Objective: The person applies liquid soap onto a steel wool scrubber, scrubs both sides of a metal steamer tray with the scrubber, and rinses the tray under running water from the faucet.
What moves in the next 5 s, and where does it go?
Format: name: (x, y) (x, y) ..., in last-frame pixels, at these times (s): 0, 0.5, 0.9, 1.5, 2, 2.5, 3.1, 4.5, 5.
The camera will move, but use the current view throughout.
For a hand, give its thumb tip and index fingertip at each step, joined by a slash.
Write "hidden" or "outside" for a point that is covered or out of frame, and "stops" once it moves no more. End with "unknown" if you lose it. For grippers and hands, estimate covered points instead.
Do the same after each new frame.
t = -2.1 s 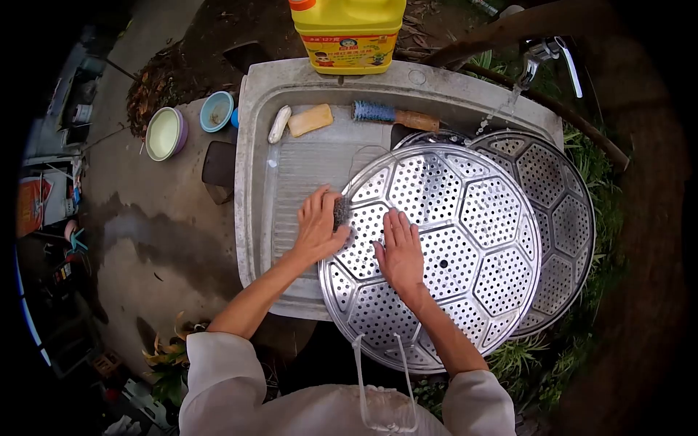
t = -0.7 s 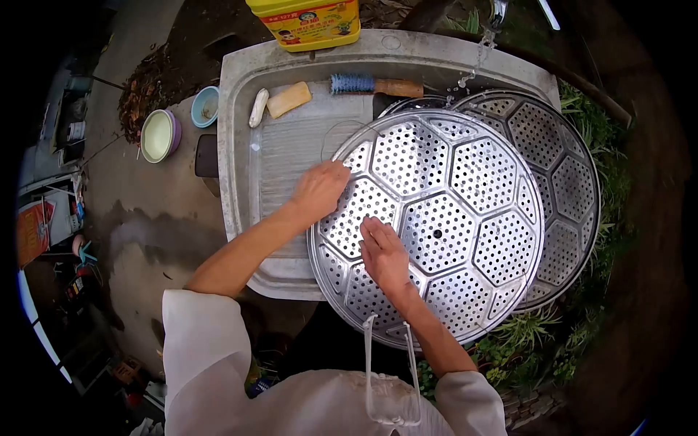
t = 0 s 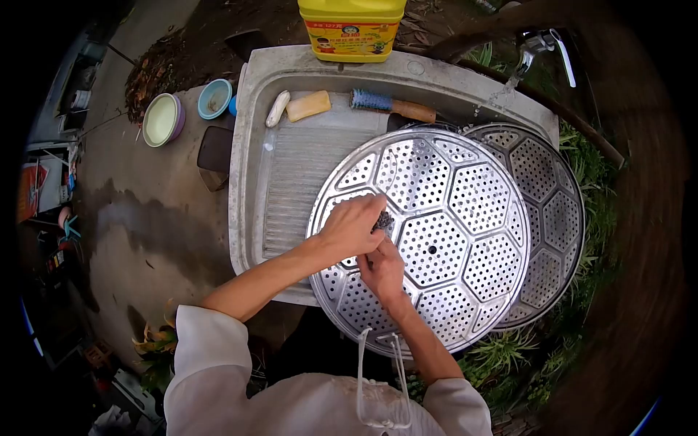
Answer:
steel wool scrubber: (382, 222) (357, 223) (385, 150) (367, 154) (376, 153) (356, 172) (344, 190) (367, 144) (336, 185)
left hand: (374, 229)/(376, 210) (361, 218)/(364, 203) (377, 157)/(383, 146) (361, 167)/(371, 157) (364, 159)/(370, 149) (348, 175)/(356, 163) (340, 193)/(342, 185) (357, 149)/(367, 138) (322, 189)/(335, 186)
right hand: (362, 254)/(362, 245) (357, 213)/(362, 201) (352, 209)/(352, 215) (353, 213)/(353, 216) (353, 209)/(348, 210) (355, 205)/(351, 206) (336, 228)/(337, 216) (335, 268)/(335, 243) (328, 273)/(322, 248)

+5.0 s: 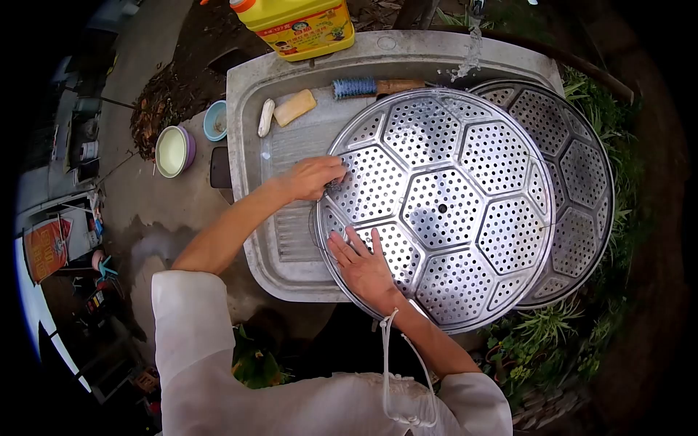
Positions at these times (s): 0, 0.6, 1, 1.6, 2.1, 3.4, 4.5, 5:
steel wool scrubber: (335, 178) (335, 155) (340, 203) (334, 192) (331, 165) (367, 125) (422, 206) (381, 124)
left hand: (322, 184)/(333, 179) (341, 172)/(352, 164) (336, 206)/(344, 200) (330, 194)/(327, 174) (329, 166)/(329, 152) (358, 132)/(357, 124) (412, 205)/(418, 199) (377, 137)/(392, 115)
right hand: (342, 267)/(332, 242) (344, 266)/(332, 242) (367, 288)/(349, 270) (352, 216)/(364, 185) (339, 241)/(348, 202) (338, 257)/(344, 220) (338, 263)/(337, 235) (341, 259)/(340, 230)

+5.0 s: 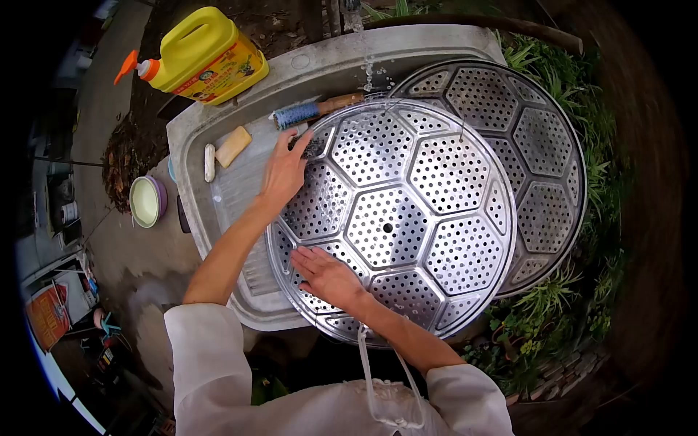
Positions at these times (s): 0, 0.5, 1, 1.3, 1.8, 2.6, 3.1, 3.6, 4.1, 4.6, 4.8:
perforated metal steamer tray: (389, 223) (389, 224) (390, 223) (388, 222) (383, 226) (378, 224) (358, 221) (389, 234) (391, 226) (400, 222) (403, 221)
steel wool scrubber: (309, 147) (347, 199) (359, 153) (376, 151) (294, 202) (275, 183) (255, 170) (289, 244) (267, 212) (294, 173) (299, 230)
left hand: (308, 161)/(318, 135) (353, 207)/(368, 200) (380, 229)/(385, 223) (372, 154)/(372, 149) (292, 204)/(286, 192) (276, 182)/(271, 173) (273, 154)/(270, 141) (294, 249)/(273, 227) (288, 192)/(281, 167) (290, 182)/(286, 163) (306, 238)/(316, 230)
right hand: (301, 286)/(294, 259) (302, 287)/(295, 260) (306, 283)/(293, 263) (305, 284)/(298, 268) (314, 295)/(302, 276) (287, 277)/(285, 239) (353, 352)/(355, 342) (353, 302)/(358, 261) (311, 291)/(320, 250) (309, 286)/(318, 246) (311, 289)/(319, 255)

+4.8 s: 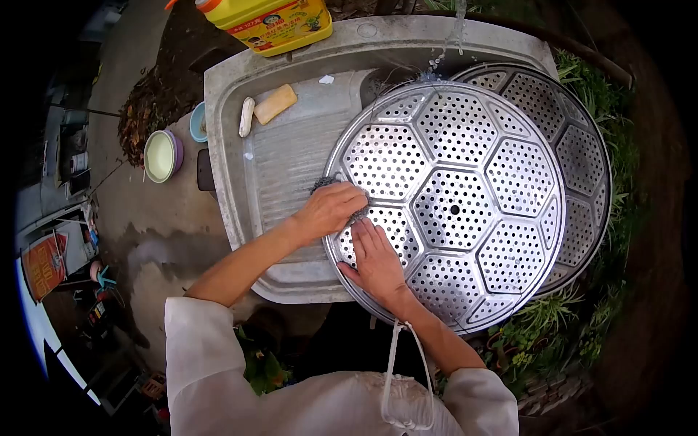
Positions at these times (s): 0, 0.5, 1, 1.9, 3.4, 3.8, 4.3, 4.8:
steel wool scrubber: (340, 199) (335, 190) (336, 199) (397, 128) (430, 158) (404, 112) (393, 159) (359, 151)
left hand: (346, 209)/(359, 203) (342, 205)/(352, 201) (342, 200)/(353, 190) (400, 138)/(405, 133) (428, 160)/(425, 146) (413, 119)/(411, 110) (403, 165)/(410, 155) (372, 152)/(377, 144)
right hand: (340, 264)/(355, 229) (342, 264)/(356, 229) (342, 263)/(355, 228) (332, 240)/(342, 205) (331, 238)/(335, 215) (334, 242)/(336, 219) stops

